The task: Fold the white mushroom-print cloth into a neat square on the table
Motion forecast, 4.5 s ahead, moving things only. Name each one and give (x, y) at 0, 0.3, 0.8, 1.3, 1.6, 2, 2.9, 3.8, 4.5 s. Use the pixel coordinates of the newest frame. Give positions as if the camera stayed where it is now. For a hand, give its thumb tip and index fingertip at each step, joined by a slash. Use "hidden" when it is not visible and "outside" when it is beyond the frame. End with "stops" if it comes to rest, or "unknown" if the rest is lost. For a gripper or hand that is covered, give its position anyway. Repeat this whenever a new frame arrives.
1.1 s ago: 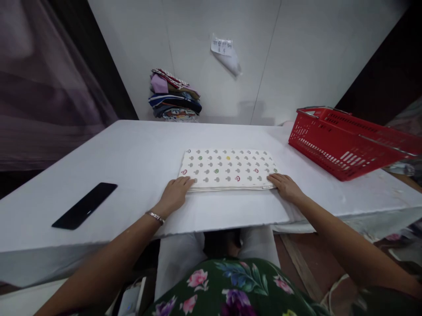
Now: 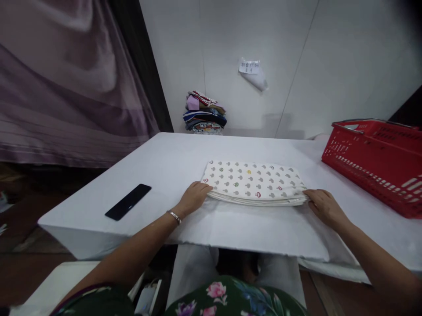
white mushroom-print cloth: (254, 183) (255, 179) (263, 183) (246, 200) (246, 191) stops
left hand: (205, 193)/(213, 190) (203, 186)/(211, 183) (196, 146)/(201, 142) (211, 165)/(212, 166) (211, 161)/(213, 162) (221, 164)/(223, 163) (232, 165)/(232, 167) (240, 173)/(242, 167) (241, 173)/(242, 166)
right hand: (310, 201)/(302, 193) (314, 194)/(305, 187) (374, 152)/(370, 135) (291, 170)/(288, 165) (289, 168)/(286, 164) (274, 169)/(270, 164) (265, 167)/(264, 170) (264, 166)/(263, 165) (275, 173)/(278, 167)

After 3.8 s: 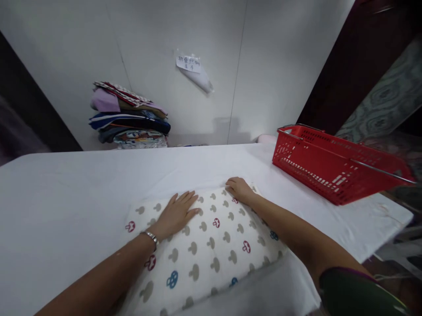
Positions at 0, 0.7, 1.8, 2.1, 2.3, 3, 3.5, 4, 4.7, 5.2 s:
white mushroom-print cloth: (205, 240) (205, 240) (209, 271) (216, 283) (215, 280) (196, 272) stops
left hand: (197, 210)/(198, 197) (198, 209)/(199, 196) outside outside outside (142, 295)/(138, 264) (140, 290)/(138, 260) (140, 287)/(137, 257) (140, 283)/(138, 253) (140, 280)/(138, 253)
right hand: (227, 189)/(225, 187) (240, 196)/(241, 185) (250, 236)/(243, 218) (220, 270)/(214, 241) (218, 276)/(214, 245) (182, 262)/(186, 233) (156, 228)/(168, 205) (169, 217)/(177, 197) (225, 219)/(229, 202) (263, 215)/(261, 204)

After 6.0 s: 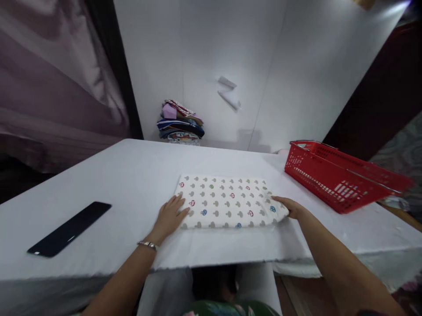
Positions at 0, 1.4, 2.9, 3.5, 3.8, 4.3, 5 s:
white mushroom-print cloth: (226, 201) (192, 198) (200, 201) (224, 194) (235, 200) (232, 202) (231, 198)
left hand: (187, 208)/(185, 200) (170, 196)/(179, 197) (177, 204)/(170, 195) (274, 198)/(270, 185) (270, 219)/(269, 203) (160, 231)/(178, 214) (170, 209)/(179, 201)
right hand: (270, 197)/(270, 202) (174, 203)/(175, 200) (216, 205)/(217, 195) (274, 189)/(254, 187) (293, 205)/(273, 199) (284, 223)/(283, 208) (284, 211)/(276, 204)

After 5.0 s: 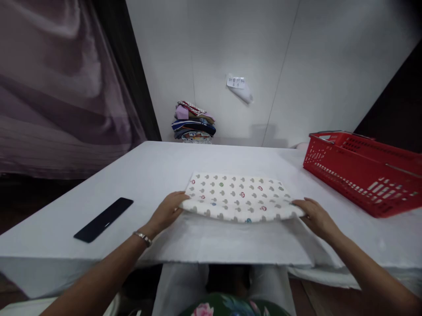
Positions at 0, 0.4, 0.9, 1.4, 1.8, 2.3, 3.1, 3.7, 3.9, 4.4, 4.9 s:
white mushroom-print cloth: (239, 197) (241, 183) (233, 217) (232, 199) (232, 195) (232, 194) (227, 191) (227, 192) (228, 191) (230, 193) (235, 191)
left hand: (181, 206)/(189, 198) (166, 154)/(166, 149) (193, 181)/(192, 182) unknown
right hand: (301, 212)/(291, 204) (329, 170)/(329, 157) (278, 186)/(278, 181) (268, 174)/(270, 169) (266, 187)/(266, 179) (265, 200)/(263, 191) (289, 204)/(291, 213) (285, 202)/(286, 206) (285, 203)/(287, 207) (241, 190)/(243, 180) (226, 194)/(228, 184)

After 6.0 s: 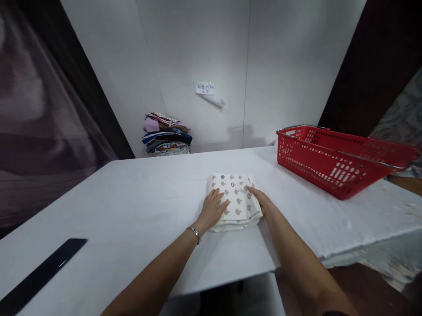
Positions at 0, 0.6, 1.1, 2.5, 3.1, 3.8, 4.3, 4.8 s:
left hand: (227, 202)/(224, 195) (235, 206)/(233, 200) (230, 197)/(227, 191) (220, 176)/(218, 176) (224, 188)/(221, 181) (217, 226)/(221, 212) (218, 226)/(221, 218) (221, 211)/(212, 204)
right hand: (246, 189)/(238, 193) (251, 192)/(251, 187) (252, 189)/(254, 183) (248, 177)/(250, 171) (249, 190)/(252, 180) (264, 208)/(268, 208) (263, 208)/(265, 209) (257, 203)/(262, 199)

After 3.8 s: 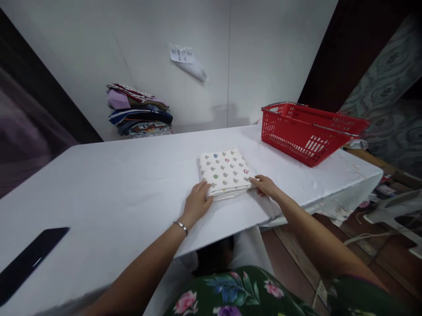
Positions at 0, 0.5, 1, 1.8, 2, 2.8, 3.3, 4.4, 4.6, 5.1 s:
white mushroom-print cloth: (226, 173) (226, 172) (225, 173) (205, 180) (205, 181) (208, 177) (210, 177) (209, 180) (204, 180) (206, 182)
left hand: (209, 197)/(211, 186) (210, 198)/(212, 191) (212, 185)/(202, 180) (199, 197)/(198, 190) (213, 211)/(212, 198) (212, 205)/(213, 198) (211, 204)/(213, 196) (215, 210)/(219, 205) (214, 212)/(218, 207) (170, 194)/(173, 184)
right hand: (250, 179)/(253, 179) (249, 179)/(251, 180) (244, 175)/(248, 172) (236, 164)/(236, 166) (234, 163)/(235, 163) (236, 164)/(239, 172) (225, 195)/(223, 192) (223, 194)/(220, 194) (210, 203)/(203, 192) (209, 212)/(201, 203)

